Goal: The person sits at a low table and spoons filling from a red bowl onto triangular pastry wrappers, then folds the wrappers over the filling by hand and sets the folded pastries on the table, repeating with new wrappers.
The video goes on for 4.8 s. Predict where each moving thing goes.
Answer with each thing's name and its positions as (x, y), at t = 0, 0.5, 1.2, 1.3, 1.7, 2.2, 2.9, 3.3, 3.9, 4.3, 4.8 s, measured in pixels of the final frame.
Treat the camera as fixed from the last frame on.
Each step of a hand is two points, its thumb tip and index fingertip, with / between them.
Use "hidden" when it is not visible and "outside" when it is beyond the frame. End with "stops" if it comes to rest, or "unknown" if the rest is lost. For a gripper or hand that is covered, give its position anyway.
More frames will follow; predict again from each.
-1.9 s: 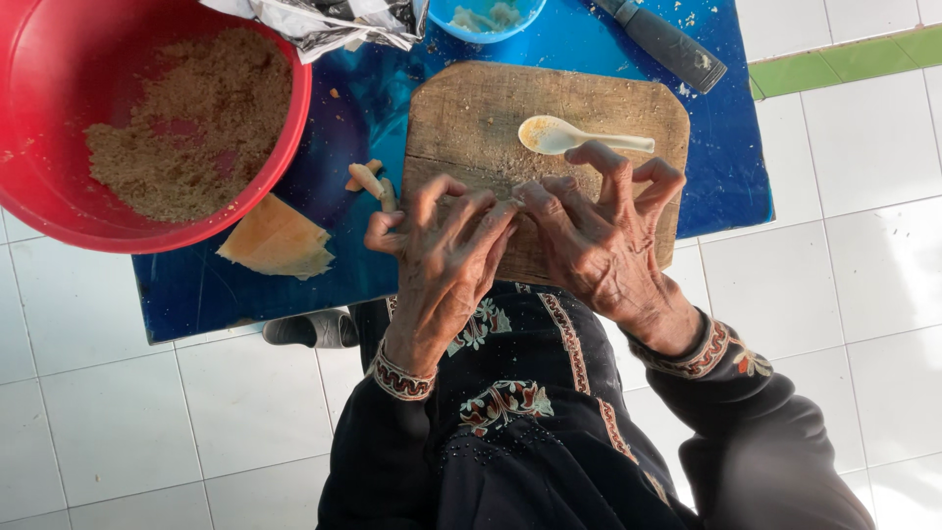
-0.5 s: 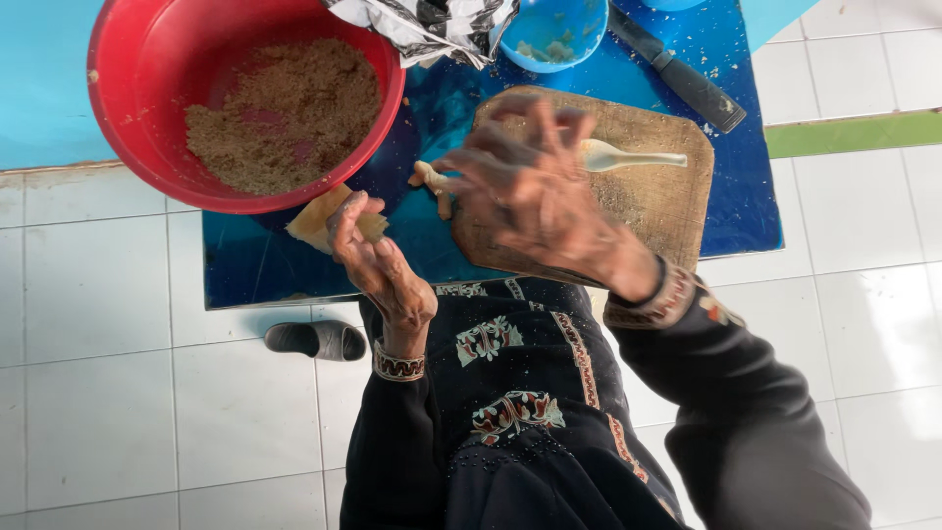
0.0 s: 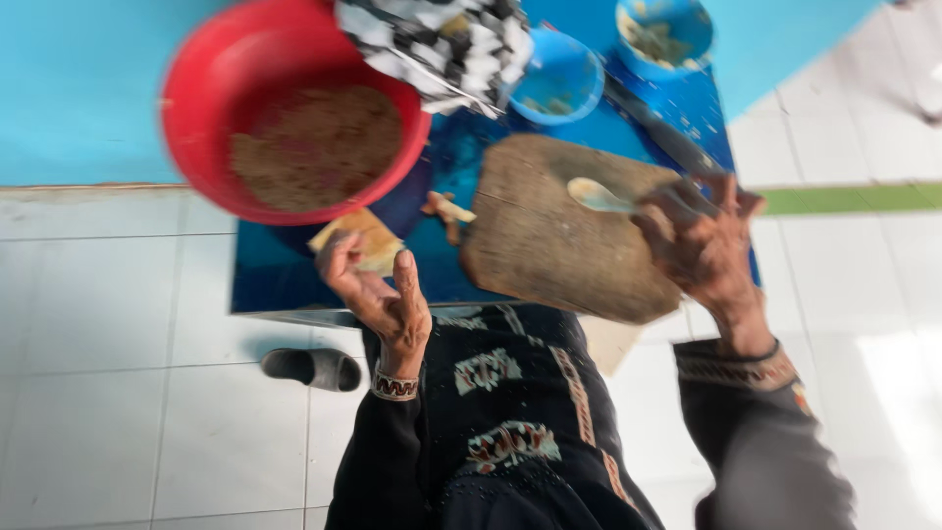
white plastic spoon: (612, 200) (371, 138) (350, 160) stops
triangular pastry wrapper: hidden hidden (366, 245) (392, 271) (520, 294) (570, 282) (557, 256) (557, 256) (561, 262) stops
left hand: (403, 249)/(347, 234) (319, 230)/(269, 231) (330, 246)/(317, 219) (330, 243)/(320, 220) (485, 313)/(458, 264) (557, 283)/(556, 274) (551, 267)/(518, 223) (556, 274)/(521, 228) (539, 291)/(539, 261) (538, 298)/(532, 274) (539, 296)/(533, 278)
right hand: (641, 224)/(646, 209) (433, 169)/(405, 111) (389, 258)/(384, 245) (404, 263)/(400, 252) (541, 292)/(527, 282) (569, 270)/(574, 249) (535, 141)/(536, 110) (549, 142)/(558, 123) (581, 256)/(587, 230) (563, 283)/(574, 241) (613, 273)/(592, 242)

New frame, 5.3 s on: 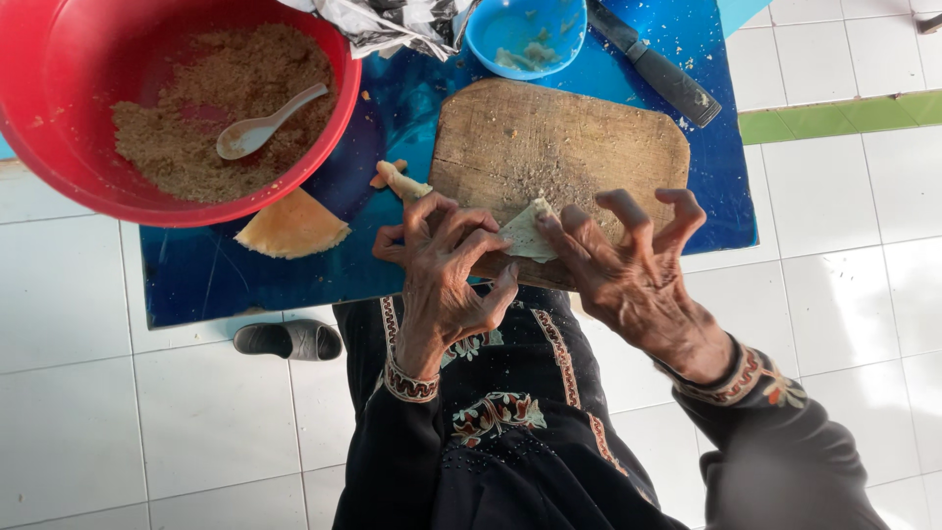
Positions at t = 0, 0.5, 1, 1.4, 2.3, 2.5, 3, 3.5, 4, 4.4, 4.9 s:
white plastic spoon: (268, 127) (268, 127) (268, 127) (259, 111) (252, 102) (251, 114) (394, 134) (523, 154) (223, 68) (250, 79) (512, 141)
triangular pastry wrapper: (528, 233) (527, 233) (511, 219) hidden hidden hidden (531, 221) stops
left hand: (514, 270)/(505, 253) (511, 274)/(502, 255) (512, 261)/(497, 239) (508, 251)/(504, 217) (522, 257)/(509, 219) (514, 262)/(494, 202) (511, 248)/(496, 242) (515, 254)/(501, 243) (505, 257)/(502, 214) (504, 260)/(491, 205) (517, 248)/(505, 236)
right hand: (548, 261)/(543, 220) (539, 259)/(535, 220) (521, 267)/(496, 244) (284, 105)/(278, 65) (235, 80)/(233, 54) (261, 80)/(264, 85) (399, 127)/(402, 129) (543, 146)/(544, 153) (256, 47)/(218, 14) (255, 62)/(253, 48) (530, 131)/(523, 125)

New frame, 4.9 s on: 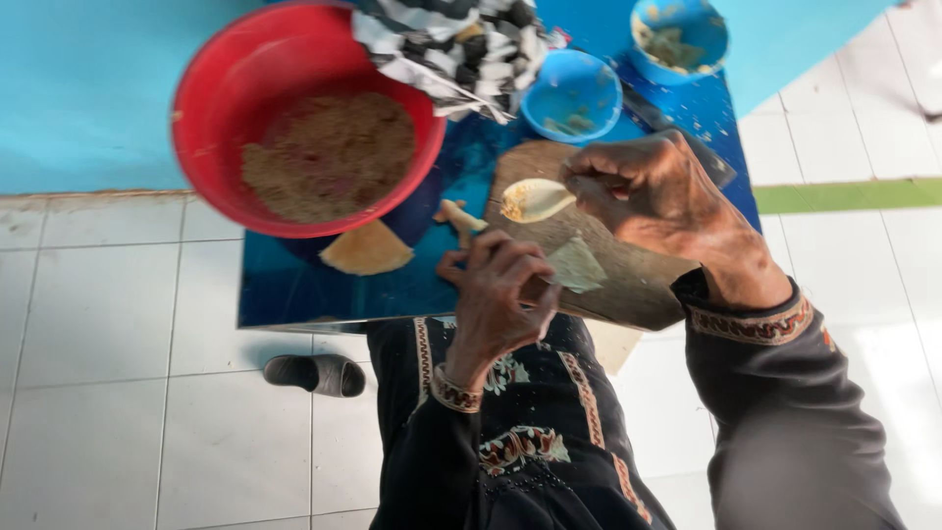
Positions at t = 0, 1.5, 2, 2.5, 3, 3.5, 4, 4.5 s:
white plastic spoon: (559, 196) (441, 159) (374, 161) (352, 196) (388, 163) (604, 265) (602, 275) (463, 138)
left hand: (556, 287)/(547, 276) (544, 287)/(532, 261) (548, 289)/(533, 248) (556, 297)/(538, 244) (547, 284)/(538, 260) (550, 295)/(542, 267) (545, 290)/(539, 263) (537, 281)/(530, 262)
right hand: (577, 187)/(571, 183) (484, 184)/(464, 149) (376, 122)/(379, 131) (358, 184)/(361, 182) (399, 142)/(388, 149) (633, 257)/(628, 255) (643, 277)/(633, 267) (501, 154)/(487, 140)

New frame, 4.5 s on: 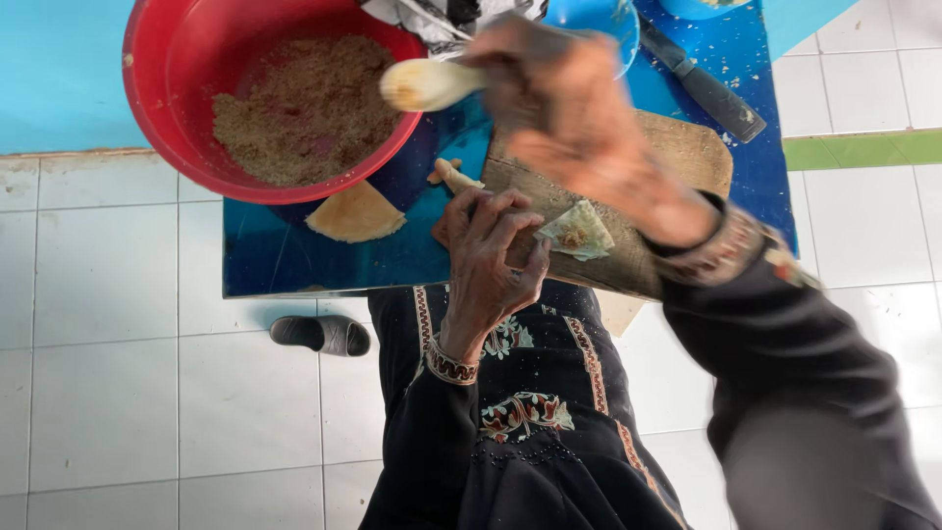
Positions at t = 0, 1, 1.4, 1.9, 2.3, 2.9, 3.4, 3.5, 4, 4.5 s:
white plastic spoon: (459, 78) (333, 118) stops
triangular pastry wrapper: (577, 233) (583, 236) (584, 229) (582, 226) (582, 224) (584, 218) stops
left hand: (543, 242)/(535, 221) (560, 247)/(555, 235) (570, 244)/(573, 225) (563, 253)/(571, 235) (565, 259)/(570, 243) (574, 242)/(578, 228) (567, 248)/(577, 230) (569, 249)/(577, 231) (569, 241)/(576, 224) (573, 237)/(581, 219)
right hand: (500, 93)/(484, 76) (604, 257)/(615, 238) (588, 260)/(601, 240) (591, 256)/(590, 234) (587, 262)/(589, 234) (582, 250)/(593, 229) (579, 244)/(591, 223) (575, 250)/(592, 222) (590, 256)/(595, 225) (582, 237)/(592, 214)

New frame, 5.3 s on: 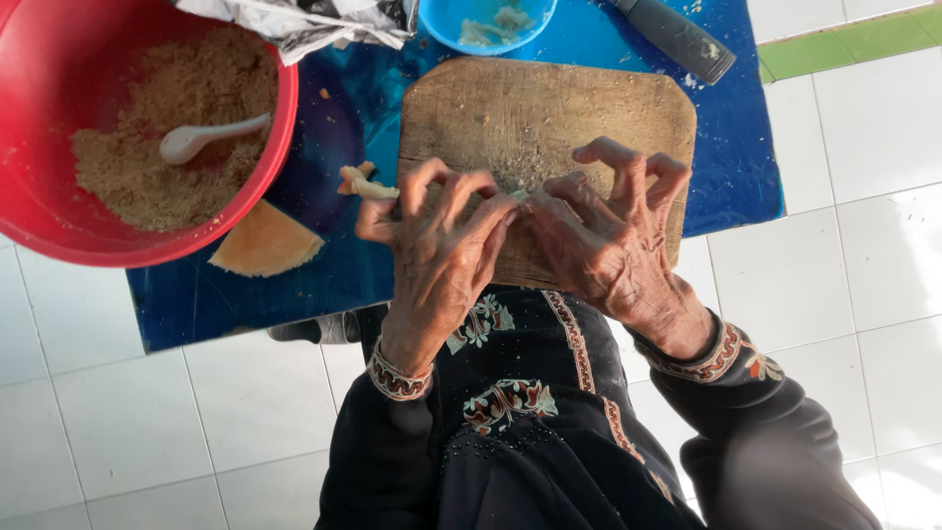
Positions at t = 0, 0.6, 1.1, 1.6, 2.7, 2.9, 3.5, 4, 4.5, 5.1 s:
stack of triangular pastry wrappers: (265, 243) (265, 243) (265, 243) (265, 243) (263, 230) (257, 224) (268, 271) (290, 265) stops
triangular pastry wrapper: (520, 197) (517, 191) (510, 175) (513, 164) hidden hidden hidden hidden hidden hidden
triangular pastry wrapper: hidden hidden hidden hidden hidden hidden (262, 267) (365, 232) (518, 227) (526, 215)
left hand: (505, 222)/(512, 206) (501, 213)/(503, 189) (381, 253)/(355, 238) (187, 260)/(155, 271) (246, 239)/(206, 216) (255, 239)/(212, 213) (265, 295)/(188, 259) (259, 285)/(187, 257) (448, 291)/(436, 274) (502, 202)/(462, 142)
right hand: (522, 226)/(529, 198) (538, 221)/(530, 185) (518, 217)/(524, 157) (523, 186)/(533, 148) (300, 270)/(269, 238) (290, 258)/(266, 244) (297, 274)/(288, 266) (389, 208)/(373, 197) (559, 264)/(541, 241) (473, 62)/(473, 20)

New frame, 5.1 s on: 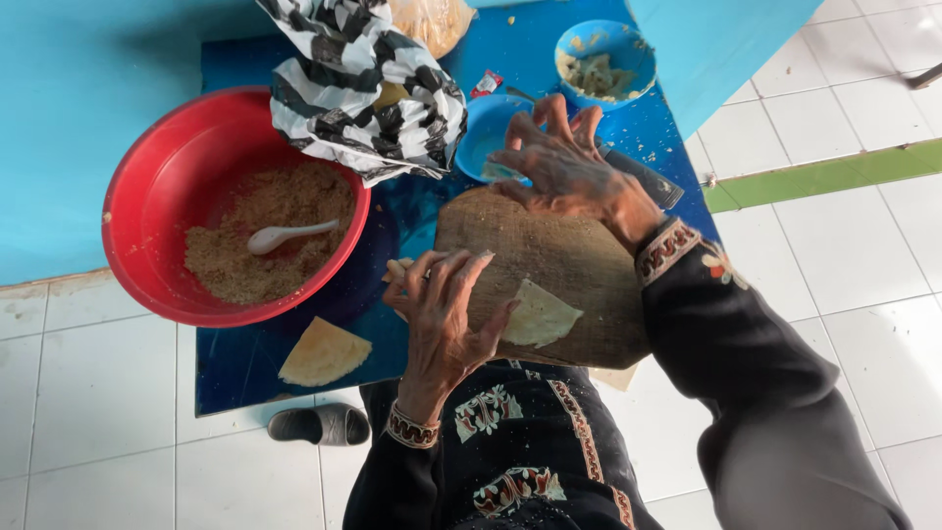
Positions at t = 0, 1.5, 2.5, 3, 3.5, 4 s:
left hand: (518, 304)/(488, 257) (520, 311)/(476, 253) (514, 343)/(507, 337) (517, 341)/(507, 339) (514, 341)/(508, 340) (518, 349)/(506, 346)
right hand: (495, 200)/(495, 171) (505, 210)/(514, 182) (528, 356)/(537, 299) (556, 318)/(542, 291) (566, 303)/(574, 289) (563, 338)/(556, 325)

